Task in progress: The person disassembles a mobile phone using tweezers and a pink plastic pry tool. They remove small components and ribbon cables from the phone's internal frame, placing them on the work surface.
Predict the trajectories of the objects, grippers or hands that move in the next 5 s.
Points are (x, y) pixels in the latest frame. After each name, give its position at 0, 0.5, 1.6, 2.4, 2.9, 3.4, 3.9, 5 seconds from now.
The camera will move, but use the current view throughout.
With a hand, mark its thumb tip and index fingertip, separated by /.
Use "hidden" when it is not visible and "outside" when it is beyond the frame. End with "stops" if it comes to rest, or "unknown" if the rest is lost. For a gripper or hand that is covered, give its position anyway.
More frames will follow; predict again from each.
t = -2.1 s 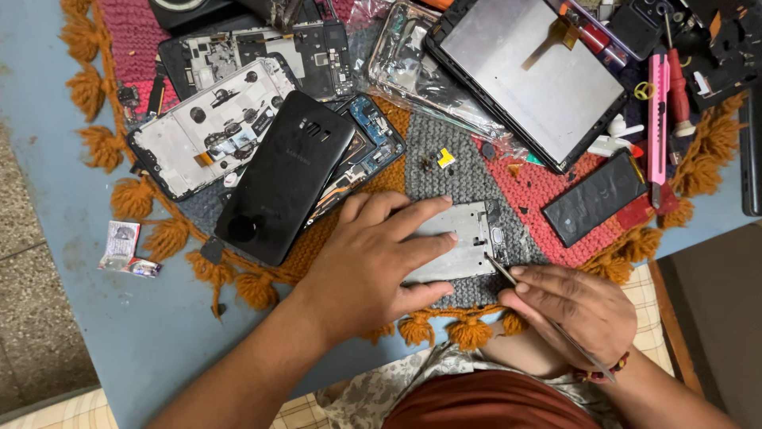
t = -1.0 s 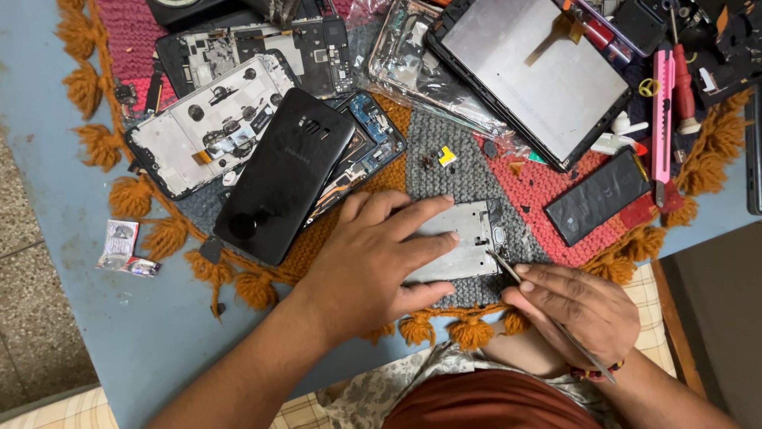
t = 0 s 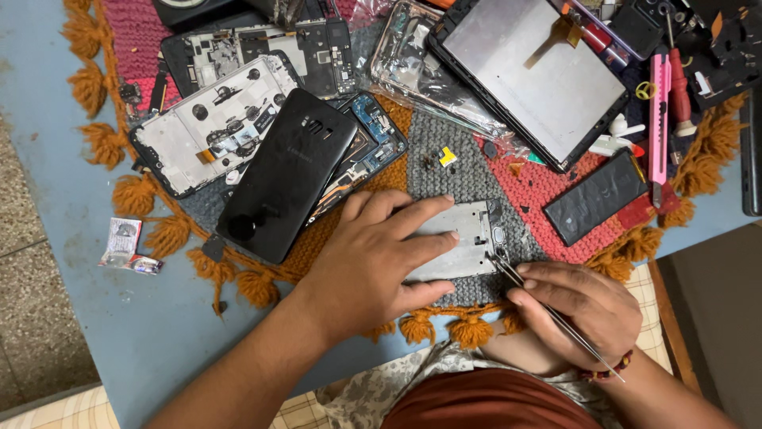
metal tweezers: (556, 317) (576, 289) (541, 249) (546, 245) (545, 244) (532, 239) (522, 235) (509, 230)
right hand: (510, 292)/(532, 283) (527, 275)/(529, 255) (494, 255)/(497, 243) (500, 249)/(507, 235) (495, 261)/(494, 238) (493, 259)/(486, 237) (496, 255)/(491, 228) (525, 254)/(494, 231)

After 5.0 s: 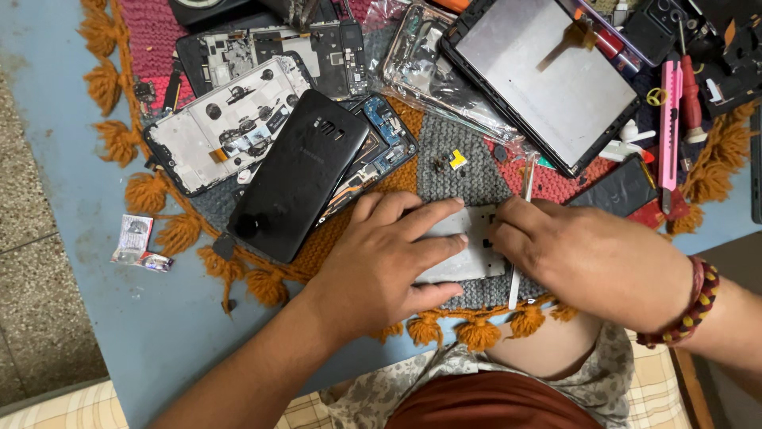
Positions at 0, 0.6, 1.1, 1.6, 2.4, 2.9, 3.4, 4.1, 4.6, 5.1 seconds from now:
metal tweezers: (522, 234) (528, 232) (541, 228) (538, 230) (605, 240) (554, 251) (546, 261) (629, 246) (616, 251) (604, 236)
left hand: (456, 297)/(458, 247) (457, 296)/(459, 246) (459, 296)/(460, 244) (459, 296)/(460, 244) (452, 275)/(437, 244) (440, 297)/(431, 265) (442, 300)/(432, 265) (447, 304)/(449, 256) (448, 286)/(454, 264) (463, 297)/(467, 245)
right hand: (537, 257)/(506, 233) (525, 256)/(493, 230) (520, 265)/(505, 233) (523, 264)/(500, 234) (547, 265)/(561, 201) (504, 302)/(503, 254) (494, 295)/(493, 256) (628, 264)/(592, 232) (578, 240)/(601, 237) (570, 230)/(587, 214)

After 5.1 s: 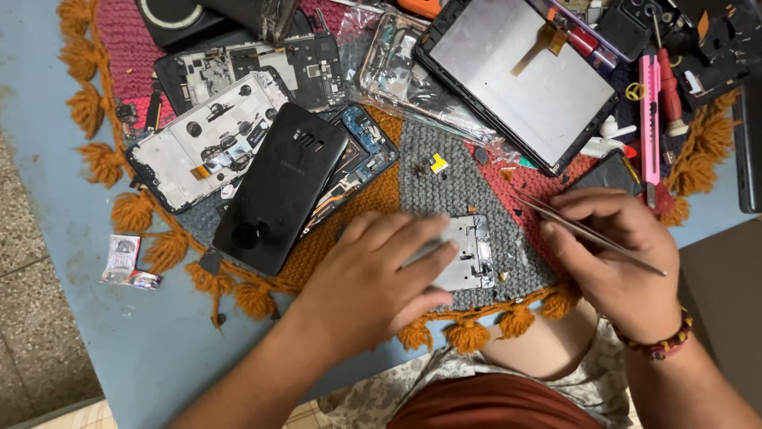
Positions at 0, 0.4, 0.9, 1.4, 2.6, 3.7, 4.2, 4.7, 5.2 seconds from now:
metal tweezers: (589, 234) (604, 233) (625, 215) (646, 192) (689, 96) (691, 112) stops
pink utility knife: (650, 125) (650, 125) (650, 125) (650, 125) (650, 125) (655, 133) (705, 135) (682, 237) (624, 248)
left hand: (448, 303)/(450, 251) (451, 310)/(448, 237) (443, 304)/(462, 248) (446, 289)/(447, 232) (443, 296)/(439, 226) (444, 298)/(442, 230) (445, 298)/(443, 230) (444, 299)/(444, 225) (446, 303)/(448, 222)
right hand: (555, 230)/(569, 212) (577, 230)/(584, 217) (585, 239)/(608, 222) (598, 228)/(612, 205) (664, 139)/(683, 119) (663, 182)/(691, 146) (724, 188)/(741, 176) (745, 205)/(728, 192) (520, 236)/(513, 211)

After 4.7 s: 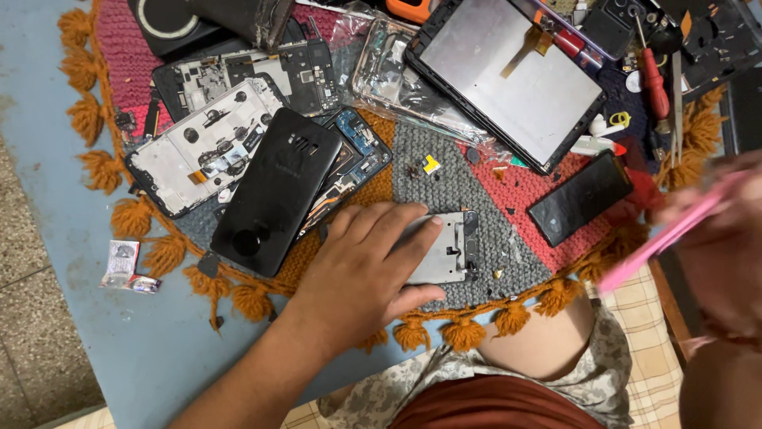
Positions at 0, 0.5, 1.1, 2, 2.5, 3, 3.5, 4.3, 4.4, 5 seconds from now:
silver phone display frame: (431, 249) (434, 251) (436, 255) (392, 212) (375, 196) (378, 199) (415, 235) (436, 254) stops
pink utility knife: (673, 232) (615, 243) (535, 258) (543, 250) (502, 265) (462, 281) (543, 255) (508, 253) (503, 253) (499, 247)
left hand: (440, 299)/(437, 225) (442, 302)/(441, 222) (448, 304)/(426, 227) (421, 252)/(371, 177) (408, 233)/(346, 161) (411, 230)/(353, 166) (437, 277)/(402, 206) (452, 300)/(425, 226) stops
right hand: (733, 200)/(716, 187) (512, 234)/(505, 210) (493, 241)/(488, 215) (520, 250)/(509, 211) (437, 298)/(440, 267) (433, 280)/(440, 265) (504, 259)/(516, 249) (495, 248)/(489, 219) (489, 247)/(481, 220) (484, 247)/(477, 219)

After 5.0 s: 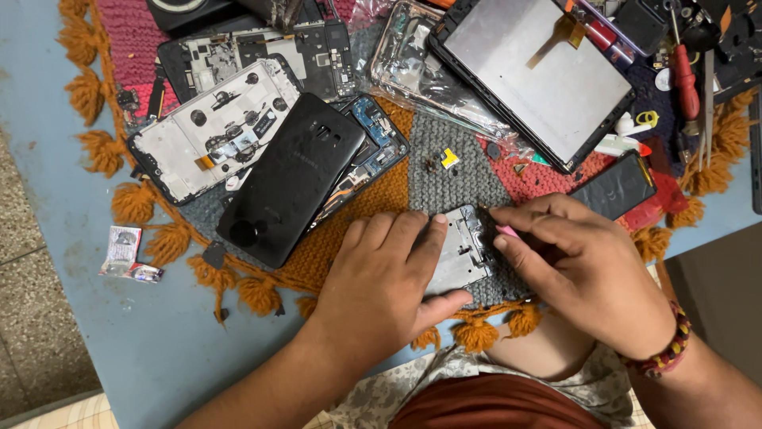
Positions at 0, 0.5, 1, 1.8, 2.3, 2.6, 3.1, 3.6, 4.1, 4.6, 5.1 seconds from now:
pink utility knife: (527, 250) (530, 254) (531, 261) (526, 258) (522, 262) (528, 269) (538, 282) (541, 278) (538, 257) (534, 252) (527, 256)
left hand: (466, 300)/(440, 222) (467, 300)/(441, 222) (466, 300)/(440, 222) (469, 301)/(442, 220) (470, 300)/(442, 221) (469, 304)/(446, 226) (467, 305)/(444, 246) stops
right hand: (502, 246)/(496, 216) (505, 257)/(492, 216) (502, 242)/(495, 206) (501, 250)/(492, 210) (499, 255)/(485, 214) (499, 262)/(482, 219) (494, 252)/(478, 215) (499, 249)/(479, 219) (508, 251)/(495, 206) (518, 238)/(497, 208) (503, 243)/(497, 217)

